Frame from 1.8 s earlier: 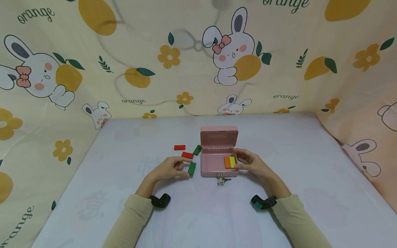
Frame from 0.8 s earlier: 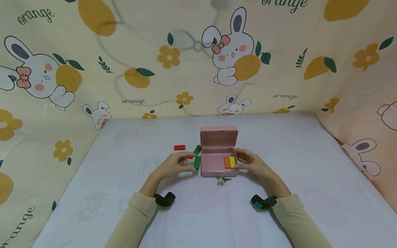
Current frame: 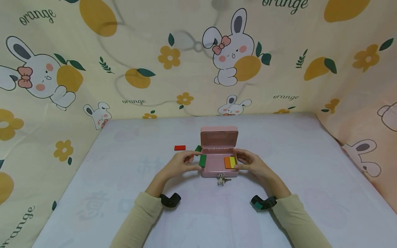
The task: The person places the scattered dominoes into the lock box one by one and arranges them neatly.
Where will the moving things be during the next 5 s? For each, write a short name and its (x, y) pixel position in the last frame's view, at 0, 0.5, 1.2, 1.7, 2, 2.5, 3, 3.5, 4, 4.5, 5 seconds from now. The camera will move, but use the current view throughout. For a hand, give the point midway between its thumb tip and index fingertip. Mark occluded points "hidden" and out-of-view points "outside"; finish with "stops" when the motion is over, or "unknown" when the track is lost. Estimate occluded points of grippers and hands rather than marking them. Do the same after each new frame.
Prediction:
green domino: (203, 161) (206, 161) (210, 161) (213, 160) (215, 160) (217, 160) (220, 160) stops
left hand: (206, 162) (209, 162) (213, 162) (216, 161) (218, 160) (221, 160) (223, 161) stops

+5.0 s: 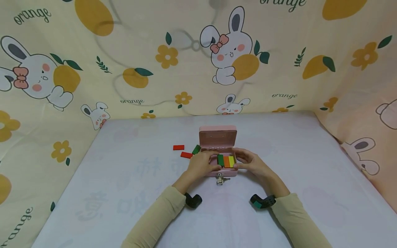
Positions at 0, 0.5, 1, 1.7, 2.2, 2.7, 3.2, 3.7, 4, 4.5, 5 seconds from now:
left hand: (224, 160) (224, 160) (224, 161) (224, 161) (224, 162) (224, 162) (224, 162) (224, 160) (223, 159) (217, 155) (212, 155)

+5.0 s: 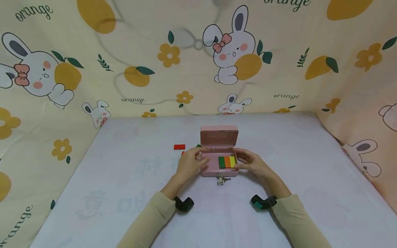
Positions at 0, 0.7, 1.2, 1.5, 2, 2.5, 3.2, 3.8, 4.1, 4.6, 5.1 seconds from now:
red domino: (183, 153) (183, 153) (183, 153) (183, 153) (188, 154) (188, 155) (188, 155) (187, 156) (189, 156) (193, 156) (196, 156)
left hand: (213, 155) (204, 154) (196, 154) (192, 153) (192, 154) (193, 155) (190, 156) (190, 157) (192, 157) (196, 157) (199, 157)

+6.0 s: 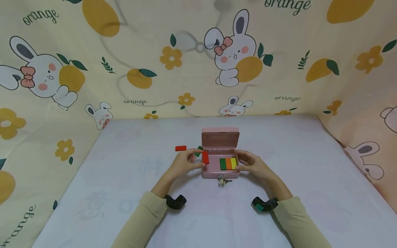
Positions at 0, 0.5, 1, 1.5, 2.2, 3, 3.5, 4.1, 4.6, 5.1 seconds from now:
red domino: (205, 158) (211, 158) (214, 159) (216, 159) (218, 161) stops
left hand: (208, 159) (213, 159) (216, 159) (219, 160) (221, 162) stops

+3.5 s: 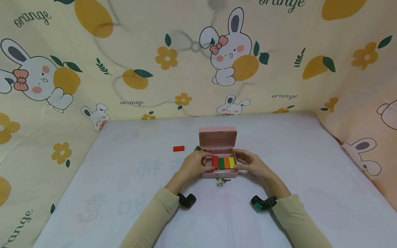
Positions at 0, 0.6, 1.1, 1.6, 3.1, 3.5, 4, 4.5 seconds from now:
left hand: (218, 163) (219, 163) (219, 163) (219, 164) (219, 163) (218, 162) (214, 159) (208, 157)

